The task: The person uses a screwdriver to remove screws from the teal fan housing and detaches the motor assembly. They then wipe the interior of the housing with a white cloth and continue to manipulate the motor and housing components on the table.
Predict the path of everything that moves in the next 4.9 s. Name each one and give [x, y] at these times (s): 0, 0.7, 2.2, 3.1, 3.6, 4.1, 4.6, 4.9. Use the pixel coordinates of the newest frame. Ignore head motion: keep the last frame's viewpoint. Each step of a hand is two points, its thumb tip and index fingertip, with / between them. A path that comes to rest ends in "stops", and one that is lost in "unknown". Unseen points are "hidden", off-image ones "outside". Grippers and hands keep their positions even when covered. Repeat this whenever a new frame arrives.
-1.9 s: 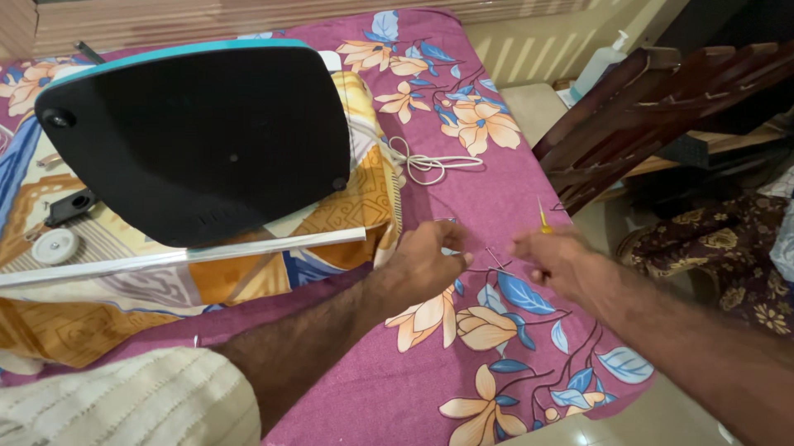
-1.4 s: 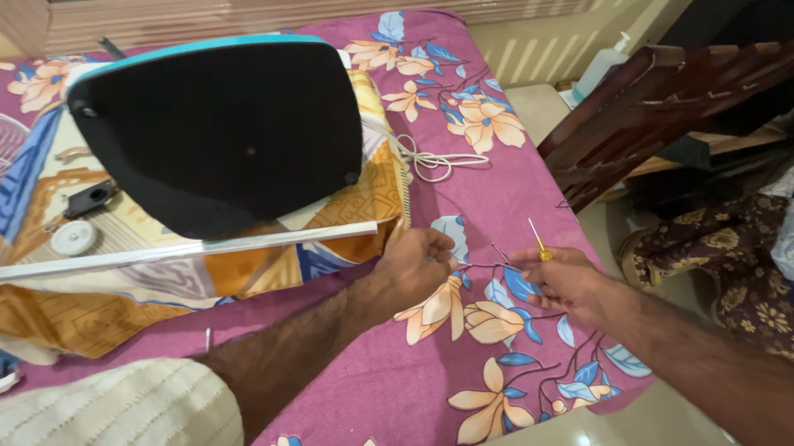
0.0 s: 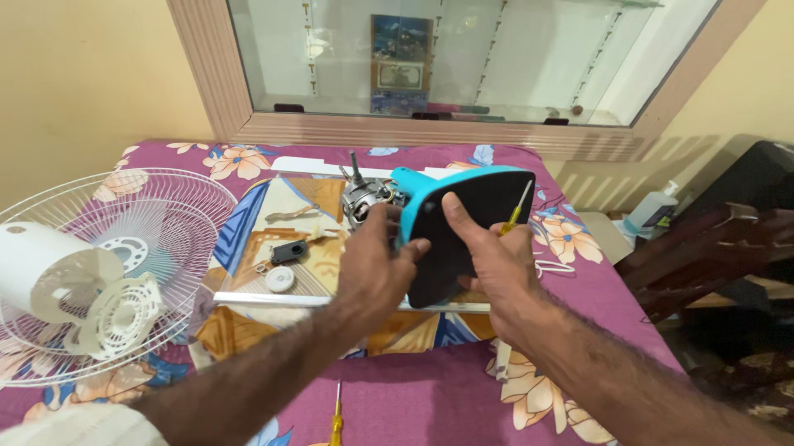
teal fan base housing: [462, 229] [551, 235] [547, 238] [567, 208] [550, 225] [543, 235] [537, 237] [542, 232]
yellow-handled screwdriver: [512, 221] [633, 210] [618, 205] [682, 184] [639, 215] [628, 227] [621, 226] [626, 215]
metal fan motor: [367, 201] [367, 201] [367, 201] [367, 201] [375, 205] [383, 207] [374, 208] [367, 208]
white plastic neck joint: hidden [429, 195] [429, 195] [426, 175] [431, 189] [432, 207] [417, 211] [407, 214]
left hand: [425, 241]/[401, 219] [562, 299]/[549, 257] [409, 263]/[402, 256] [473, 196]/[472, 185] [498, 220]/[495, 187] [482, 209]/[484, 206] [453, 211]/[459, 218] [442, 219]/[447, 227]
right hand: [452, 202]/[473, 229] [560, 227]/[573, 237] [571, 240]/[607, 224] [609, 208]/[651, 199] [587, 242]/[618, 231] [580, 256]/[600, 242] [570, 256]/[604, 240] [572, 249]/[605, 230]

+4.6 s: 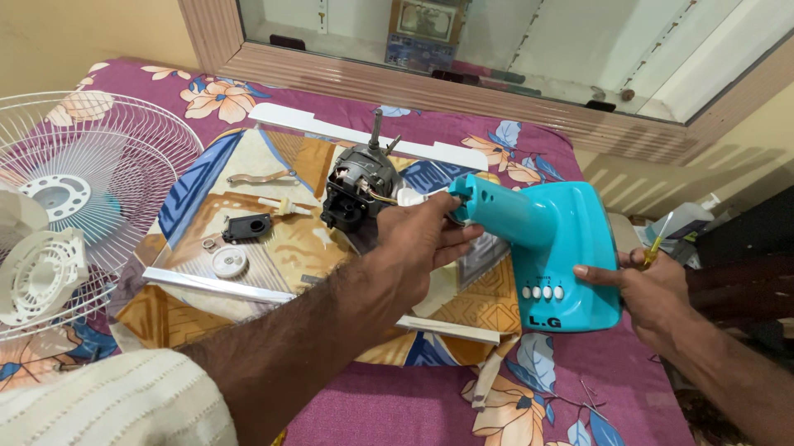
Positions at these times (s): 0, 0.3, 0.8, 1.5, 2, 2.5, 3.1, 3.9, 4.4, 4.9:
teal fan base housing: [548, 245] [556, 241] [618, 189] [634, 87] [635, 98] [601, 177] [547, 249] stops
yellow-handled screwdriver: [653, 250] [663, 240] [769, 187] [793, 126] [785, 134] [736, 169] [633, 209] [502, 137] [496, 139] [517, 127]
metal fan motor: [360, 186] [352, 183] [349, 179] [349, 185] [344, 182] [343, 182] [357, 171] stops
left hand: [454, 204]/[461, 213] [440, 211]/[445, 221] [436, 205]/[440, 185] [447, 192]/[451, 180] [445, 187]/[449, 167] [455, 174]/[441, 171] [478, 198]/[451, 197] stops
right hand: [582, 274]/[627, 263] [587, 268]/[632, 253] [654, 211]/[734, 199] [661, 146]/[740, 125] [663, 146]/[753, 145] [634, 200]/[702, 187] [595, 232]/[615, 218] [481, 159]/[484, 141] [485, 163]/[478, 148] [501, 151]/[496, 137]

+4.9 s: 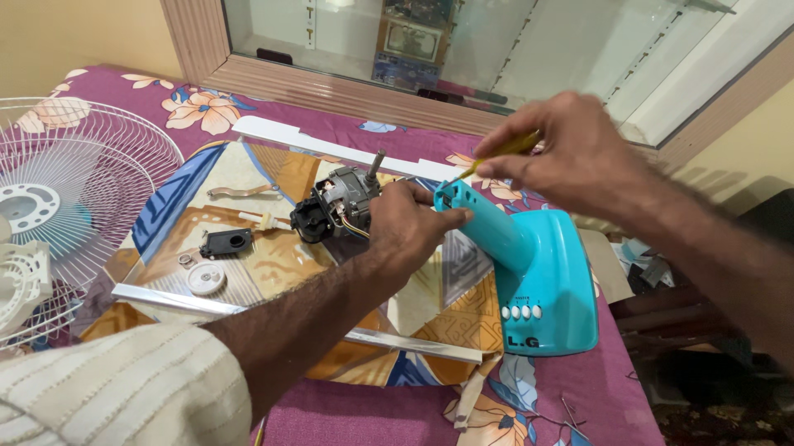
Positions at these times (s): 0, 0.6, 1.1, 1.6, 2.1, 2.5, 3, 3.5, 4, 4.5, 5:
teal fan base housing: [531, 265] [530, 265] [534, 268] [532, 265] [536, 276] [537, 281] [537, 282] [546, 278] [545, 279] [543, 278] [550, 291]
yellow-handled screwdriver: [502, 151] [528, 177] [521, 191] [546, 181] [519, 228] [517, 210] [523, 221] [573, 200] [579, 206] [559, 205] [536, 227]
left hand: [466, 216]/[438, 212] [462, 217]/[437, 215] [459, 205]/[440, 217] [451, 202]/[439, 212] [462, 205]/[446, 214] [456, 209]/[445, 221] [469, 202]/[460, 213] [509, 191]/[507, 200] [509, 209]/[511, 185] [518, 239]/[502, 183] [486, 242]/[481, 192]
right hand: [487, 174]/[482, 159] [516, 193]/[510, 179] [515, 202]/[507, 193] [561, 177]/[562, 171] [525, 238]/[513, 218] [482, 246]/[491, 181] [478, 244]/[475, 190] [527, 229]/[508, 189] [531, 243]/[515, 196] [518, 239]/[504, 193] [498, 249]/[514, 201]

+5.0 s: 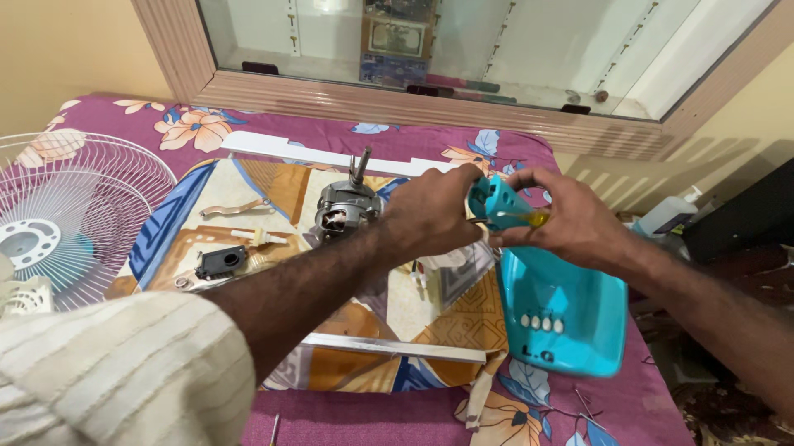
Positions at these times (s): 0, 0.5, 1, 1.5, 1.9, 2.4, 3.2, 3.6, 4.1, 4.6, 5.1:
teal fan base housing: [552, 282] [557, 279] [551, 253] [543, 269] [543, 276] [539, 277] [539, 272] [541, 265] [532, 260] [542, 236] [549, 275]
yellow-handled screwdriver: [533, 218] [498, 237] [495, 262] [542, 203] [496, 200] [493, 210] [505, 206] [504, 205] [557, 211] [562, 254] [544, 202]
left hand: [482, 238]/[474, 187] [475, 238]/[466, 199] [478, 260]/[463, 212] [454, 256]/[449, 212] [454, 257]/[451, 212] [454, 257]/[451, 217] [452, 232]/[445, 208] [445, 221]/[447, 193] [430, 179]/[434, 197] [444, 203]/[443, 224] [433, 200]/[444, 192]
right hand: [495, 244]/[509, 193] [463, 245]/[494, 184] [474, 264]/[493, 204] [537, 212]/[519, 195] [497, 212]/[480, 192] [499, 208]/[488, 197] [511, 200]/[502, 193] [519, 206]/[508, 207] [514, 262]/[538, 224] [520, 283]/[552, 250] [520, 264]/[545, 219]

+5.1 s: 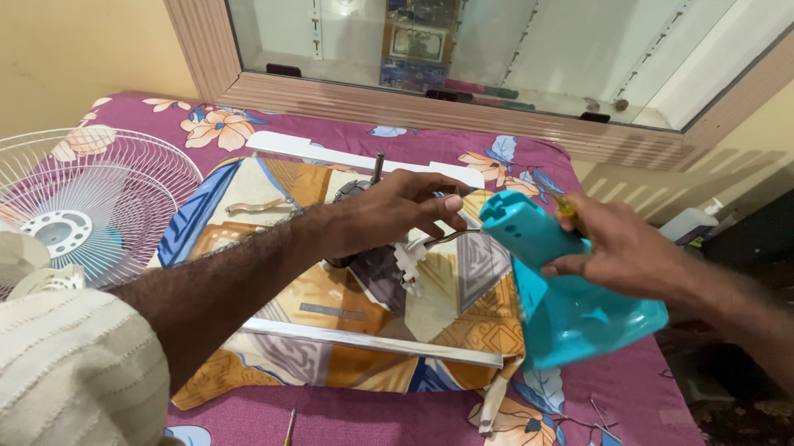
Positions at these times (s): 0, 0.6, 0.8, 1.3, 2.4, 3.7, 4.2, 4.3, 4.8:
left hand: [454, 204]/[464, 196] [442, 197]/[443, 196] [445, 202]/[449, 203] [459, 235]/[469, 190] [481, 217]/[480, 219] [489, 212]/[485, 196] [491, 217]/[495, 200] [496, 216]/[500, 201] [503, 205]/[504, 203]
right hand: [539, 270]/[565, 226] [524, 260]/[545, 211] [523, 257]/[541, 213] [521, 265]/[549, 232] [529, 271]/[550, 236] [545, 263]/[556, 225] [550, 266]/[565, 224] [550, 267]/[569, 222] [548, 268]/[565, 227]

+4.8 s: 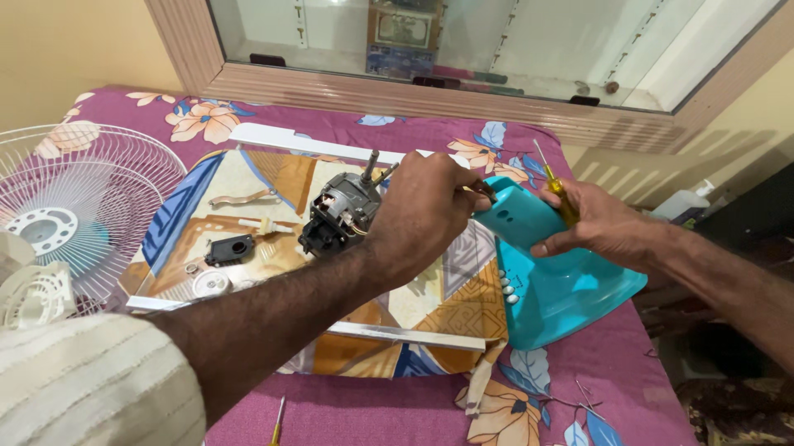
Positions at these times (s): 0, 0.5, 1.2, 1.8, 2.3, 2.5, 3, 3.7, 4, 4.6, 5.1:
teal fan base housing: [558, 266] [553, 268] [554, 278] [544, 266] [548, 242] [550, 245] [546, 241] [547, 247] [548, 241] [553, 236] [558, 237]
yellow-handled screwdriver: [556, 187] [549, 188] [589, 221] [599, 221] [602, 219] [602, 224] [592, 206] [570, 170] [564, 159] [562, 148] [580, 144]
small metal clip: [486, 192] [472, 189] [518, 216] [518, 207] [520, 215] [523, 222] [526, 208] [517, 181] [515, 172] [513, 161] [538, 155]
left hand: [484, 194]/[485, 192] [471, 193]/[469, 185] [516, 235]/[517, 200] [513, 222]/[515, 201] [508, 229]/[511, 203] [511, 236]/[513, 208] [524, 225]/[522, 203] [521, 197]/[516, 177] [519, 189]/[514, 175] [516, 168]/[507, 162] [524, 169]/[521, 167]
right hand: [534, 255]/[550, 213] [521, 256]/[539, 213] [533, 276]/[578, 239] [525, 265]/[560, 226] [528, 253]/[577, 224] [530, 258]/[567, 220] [519, 244]/[571, 219] [513, 232]/[550, 184] [512, 227]/[546, 180] [511, 222]/[535, 170] [529, 215]/[566, 174]

